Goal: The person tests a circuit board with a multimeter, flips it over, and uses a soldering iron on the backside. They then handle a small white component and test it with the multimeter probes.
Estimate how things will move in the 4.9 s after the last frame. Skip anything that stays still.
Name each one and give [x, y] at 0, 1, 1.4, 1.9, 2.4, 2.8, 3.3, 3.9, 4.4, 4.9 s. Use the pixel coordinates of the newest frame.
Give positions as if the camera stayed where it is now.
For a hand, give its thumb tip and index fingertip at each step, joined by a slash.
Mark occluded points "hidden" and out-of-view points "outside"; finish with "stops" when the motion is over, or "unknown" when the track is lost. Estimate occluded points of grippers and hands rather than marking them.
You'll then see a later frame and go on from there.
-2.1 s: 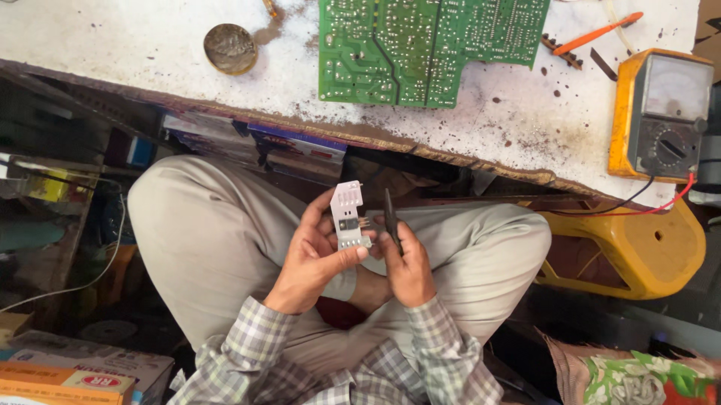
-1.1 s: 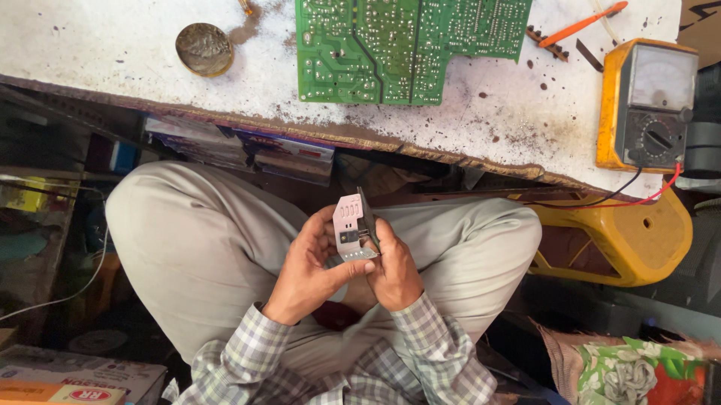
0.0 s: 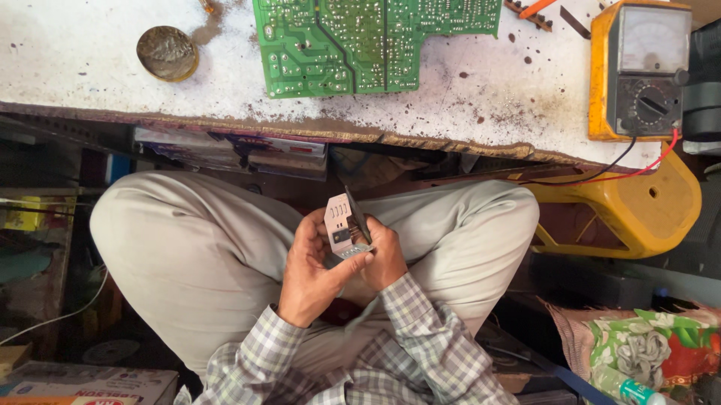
white metal heat sink with black transistor: [344, 227] [325, 213] [326, 222] [331, 223] [331, 220] [330, 222] [319, 215] [231, 201] [327, 164] [434, 69]
black pliers: [357, 216] [382, 222] [362, 250] [357, 243] [354, 238] [353, 239] [359, 215] hidden hidden hidden
left hand: [367, 257]/[339, 211] [346, 248]/[313, 193] [339, 243]/[316, 202] [339, 238]/[324, 206] [338, 238]/[325, 201] [338, 238]/[326, 205] [331, 233]/[309, 195] [253, 242]/[198, 174] [303, 209]/[304, 147] [419, 118]/[413, 85]
right hand: [348, 232]/[349, 230] [375, 240]/[372, 214] [357, 266]/[355, 235] [353, 259]/[350, 233] [352, 257]/[353, 232] [347, 254]/[349, 251] [355, 233]/[346, 225] [291, 112]/[283, 86] [314, 118]/[311, 103] [371, 148]/[370, 142]

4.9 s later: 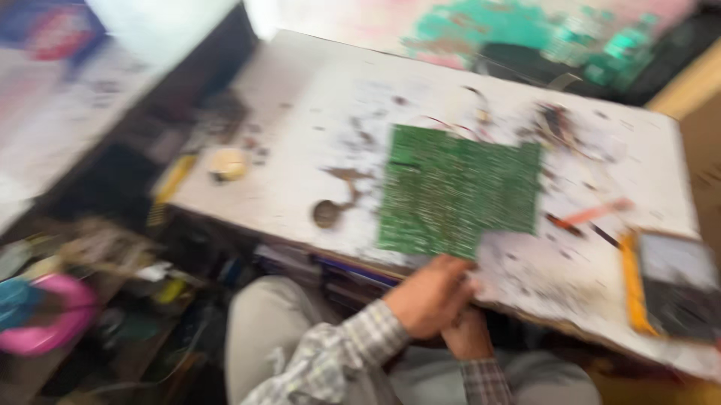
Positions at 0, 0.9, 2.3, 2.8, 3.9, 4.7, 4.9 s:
white metal heat sink with black transistor: [491, 254] [508, 291] [509, 285] stops
red multimeter probe: hidden [676, 402] outside outside [559, 315] [547, 305] [545, 306]
black multimeter probe: hidden hidden outside [476, 400] [468, 327] stops
left hand: [476, 287]/[474, 263] [494, 288]/[496, 275] outside outside/[486, 387] [479, 325]/[475, 308] [472, 320]/[476, 302] [474, 326]/[481, 305]
right hand: [437, 304]/[436, 298] [648, 387]/[691, 372] outside outside [581, 335]/[564, 316] [537, 303]/[540, 288] [536, 304]/[538, 289]

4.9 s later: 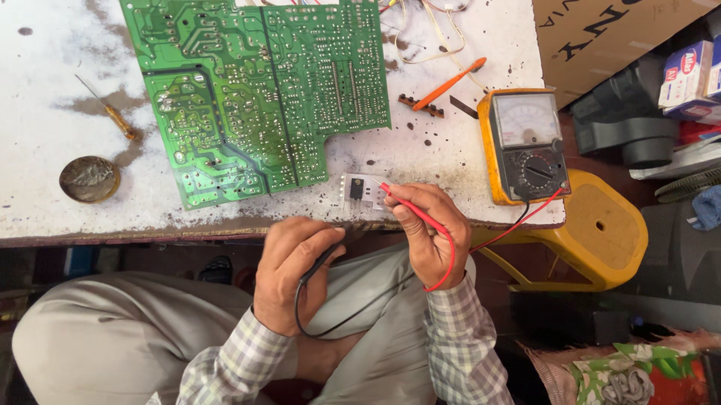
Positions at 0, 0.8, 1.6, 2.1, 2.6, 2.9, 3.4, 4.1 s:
white metal heat sink with black transistor: [365, 190] [375, 191] [381, 202] [377, 202] [379, 205] [379, 205] hidden hidden
red multimeter probe: [406, 205] [428, 202] [426, 208] [401, 211] [411, 205] [409, 216] [395, 228] [396, 227]
black multimeter probe: [327, 252] [347, 208] [361, 200] [368, 201] [368, 198] [369, 199] stops
left hand: [338, 250]/[336, 229] [338, 210]/[358, 192] [348, 212]/[360, 192] [362, 218]/[359, 201] stops
right hand: [396, 206]/[396, 188] [419, 202]/[422, 183] [417, 206]/[418, 190] [391, 207]/[392, 188] [406, 206]/[407, 186] [409, 210]/[404, 203] [391, 223]/[388, 212] [390, 222]/[384, 211]

